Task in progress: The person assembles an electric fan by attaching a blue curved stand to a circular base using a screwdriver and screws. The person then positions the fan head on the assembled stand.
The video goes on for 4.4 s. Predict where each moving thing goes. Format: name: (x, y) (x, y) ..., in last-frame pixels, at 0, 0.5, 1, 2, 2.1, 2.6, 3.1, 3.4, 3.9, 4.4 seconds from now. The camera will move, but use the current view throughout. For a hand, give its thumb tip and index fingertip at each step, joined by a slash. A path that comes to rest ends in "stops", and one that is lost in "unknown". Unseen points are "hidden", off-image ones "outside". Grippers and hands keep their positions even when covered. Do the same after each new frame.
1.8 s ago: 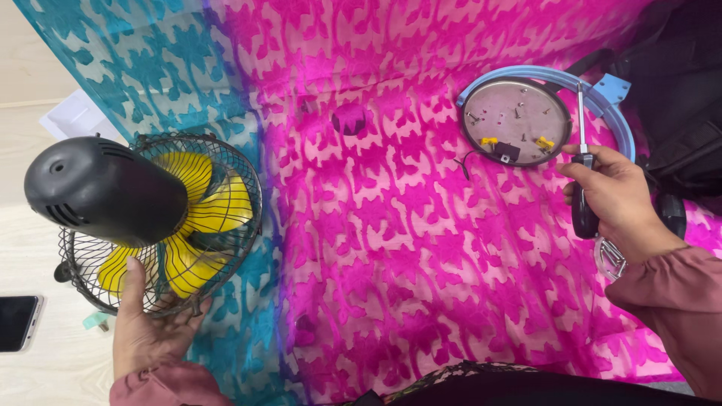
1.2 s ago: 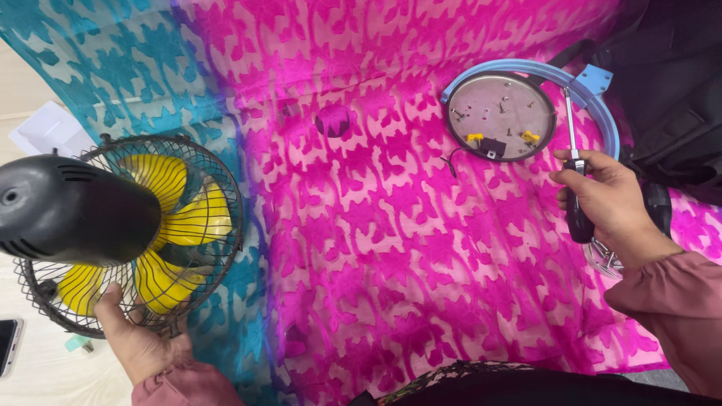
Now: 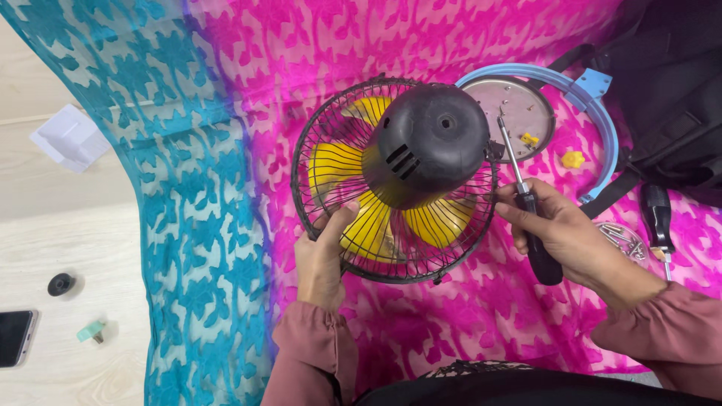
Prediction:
black motor cover: (426, 144) (396, 156) (401, 149) (407, 133) (402, 136) (398, 135) (399, 130) (396, 124) (307, 96) (304, 147)
black-handled screwdriver: (526, 198) (519, 199) (515, 197) (502, 203) (503, 207) (533, 206) (529, 207) (528, 210) (537, 202) (523, 206)
left hand: (348, 211)/(350, 208) (352, 222)/(359, 229) (354, 219)/(362, 228) (368, 209)/(373, 216) (358, 209)/(364, 219) (351, 203)/(300, 220) (433, 158)/(348, 111) (427, 150)/(351, 98) (306, 102)/(266, 103) (290, 158)/(270, 155)
right hand: (505, 207)/(497, 196) (494, 221)/(488, 190) (491, 213)/(493, 182) (491, 180)/(489, 200) (487, 187)/(488, 208) (522, 198)/(519, 206) (519, 218)/(520, 203) (518, 221)/(516, 204) (529, 211)/(528, 194) (513, 213)/(507, 203)

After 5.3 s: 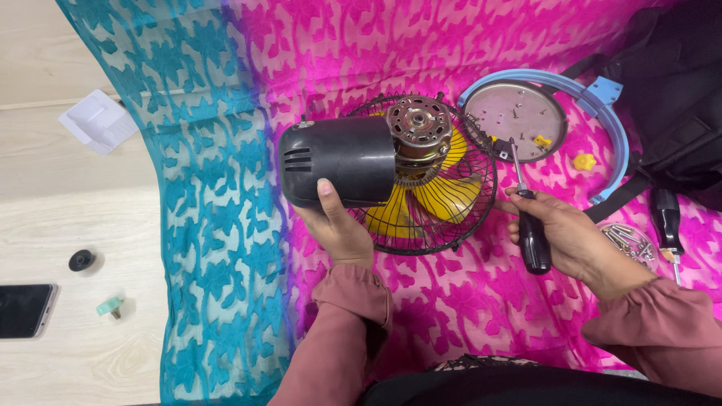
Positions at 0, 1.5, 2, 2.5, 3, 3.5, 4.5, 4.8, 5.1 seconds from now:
black motor cover: (337, 162) (337, 162) (338, 162) (340, 163) (340, 163) (325, 134) (420, 120) (413, 127) (417, 129)
black-handled screwdriver: (526, 204) (520, 206) (520, 207) (519, 199) (524, 209) (527, 210) (531, 217) (549, 208) (533, 203)
left hand: (321, 185)/(302, 165) (320, 183)/(303, 163) (320, 183)/(303, 164) (324, 182)/(306, 165) (326, 182)/(306, 165) (331, 150)/(272, 139) (449, 160)/(368, 94) (411, 176)/(316, 128) (367, 174)/(336, 174)
right hand: (519, 195)/(511, 202) (505, 203)/(502, 203) (505, 207)/(501, 203) (499, 198)/(496, 197) (506, 204)/(504, 206) (518, 198)/(509, 204) (521, 205)/(514, 211) (529, 200)/(522, 207) (515, 198)/(508, 198)

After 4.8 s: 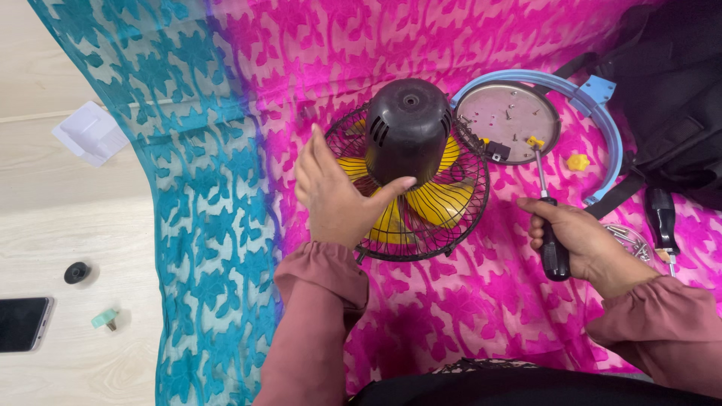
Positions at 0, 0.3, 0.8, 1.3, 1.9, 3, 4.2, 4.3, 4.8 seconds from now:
fan head with yellow blades and wire cage: (400, 180) (404, 182) (394, 182) (298, 178) (249, 200) (253, 183) stops
black motor cover: (407, 132) (413, 134) (405, 131) (286, 121) (223, 154) (225, 143) stops
black-handled screwdriver: (548, 211) (531, 207) (509, 207) (426, 193) (371, 200) (522, 163) (601, 126) (630, 122) (695, 156)
small black capacitor with wire: (498, 151) (498, 151) (498, 151) (498, 151) (498, 151) (498, 151) (570, 112) (594, 105) hidden
left hand: (406, 181)/(311, 134) (363, 179)/(333, 179) (348, 185)/(318, 185) (239, 186)/(214, 193) (193, 215)/(177, 226) (345, 200)/(342, 176) (416, 227)/(388, 182) stops
right hand: (528, 203)/(520, 210) (513, 201)/(506, 202) (483, 211)/(483, 208) (402, 210)/(398, 179) (349, 213)/(345, 187) (503, 170)/(503, 155) (567, 131)/(573, 120) (592, 125)/(601, 116) (668, 138)/(674, 140)

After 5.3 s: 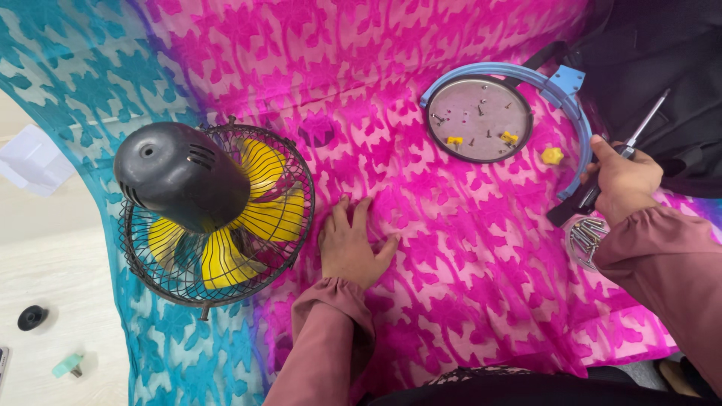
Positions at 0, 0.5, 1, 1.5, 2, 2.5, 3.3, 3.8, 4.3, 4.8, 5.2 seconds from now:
black-handled screwdriver: (626, 151) (561, 154) (516, 171) (499, 160) (503, 193) (522, 163) (579, 198) (480, 243) (472, 176) (477, 163) (480, 173)
round blue base with metal underside: (478, 118) (478, 118) (478, 118) (478, 124) (463, 156) (456, 151) (521, 135) (392, 225) (375, 228) stops
small yellow plastic clip: (455, 141) (455, 141) (455, 141) (455, 141) (437, 171) (440, 166) (450, 153) stops
small yellow plastic clip: (509, 138) (509, 138) (509, 138) (509, 138) (492, 172) (484, 172) (458, 174) stops
bunch of small screws: (472, 112) (472, 112) (472, 112) (472, 112) (458, 145) (455, 151) (448, 163) stops
left hand: (395, 237)/(363, 196) (396, 237)/(363, 197) (393, 238)/(362, 197) (392, 239)/(361, 199) (391, 237)/(360, 198) (390, 238)/(360, 199) (392, 239)/(361, 199) (354, 219)/(354, 211) (341, 230)/(339, 221) (337, 229)/(334, 220) (319, 233)/(327, 224)
right hand: (596, 139)/(604, 147) (538, 162)/(539, 148) (501, 178)/(498, 160) (489, 171)/(492, 151) (483, 204)/(483, 188) (491, 174)/(492, 168) (585, 154)/(588, 162) (460, 242)/(449, 242) (460, 193)/(438, 172) (466, 177)/(451, 153) (465, 188)/(451, 173)

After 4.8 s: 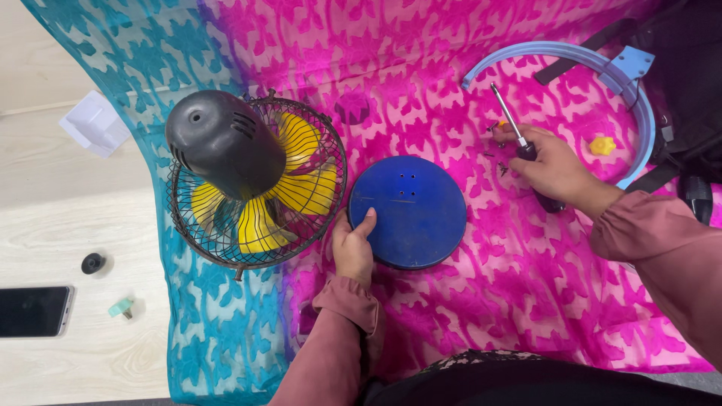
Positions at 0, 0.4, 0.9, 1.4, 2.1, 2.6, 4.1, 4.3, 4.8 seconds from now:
black-handled screwdriver: (526, 149) (526, 163) (532, 179) (562, 188) (543, 201) (522, 222) (540, 140) (534, 139) (534, 139)
round blue base with metal underside: (407, 212) (409, 213) (426, 210) (466, 189) (453, 188) (458, 189) (453, 193) stops
left hand: (370, 208)/(367, 198) (351, 211)/(360, 203) (368, 194)/(381, 191) (381, 181)/(417, 171) (438, 208)/(419, 181) (429, 199)/(427, 188) (427, 208)/(423, 194) stops
right hand: (512, 163)/(497, 136) (508, 176)/(494, 159) (511, 184)/(499, 164) (527, 181)/(525, 169) (512, 199)/(517, 184) (493, 221)/(503, 196) (517, 174)/(511, 159) (564, 140)/(565, 130) (643, 153)/(676, 130)

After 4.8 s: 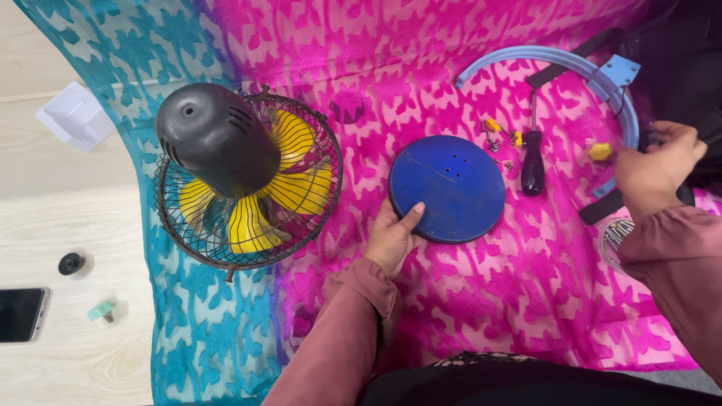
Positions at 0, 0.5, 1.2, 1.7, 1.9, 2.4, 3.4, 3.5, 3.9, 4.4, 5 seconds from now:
round blue base with metal underside: (447, 188) (450, 187) (449, 188) (447, 185) (450, 185) (481, 186) stops
light blue curved stand: (606, 79) (606, 79) (606, 79) (601, 79) (599, 82) (591, 50) (438, 105) (432, 100) (457, 104) (483, 138) (508, 143)
small black capacitor with wire: (652, 138) (652, 138) (652, 138) (616, 130) (603, 128) (574, 122) hidden hidden hidden (610, 143) (610, 143)
yellow star knob: (600, 151) (586, 149) (569, 159) (561, 164) (561, 164) hidden hidden hidden hidden hidden hidden
left hand: (420, 205)/(417, 191) (419, 204)/(417, 192) (420, 204)/(418, 190) (419, 204)/(417, 191) (419, 203)/(416, 188) (423, 189)/(386, 183) (474, 132)/(432, 107) (464, 128)/(417, 100) (480, 144)/(446, 111) (492, 173)/(464, 130) (455, 146)/(466, 134)
right hand: (627, 158)/(658, 136) (580, 161)/(591, 146) (521, 178)/(523, 159) (605, 158)/(660, 129) (613, 146)/(650, 138) (608, 163)/(604, 134) (556, 135)/(515, 141) (585, 122)/(545, 128) (581, 111)/(563, 111) (490, 152)/(491, 121) (509, 129)/(498, 136)

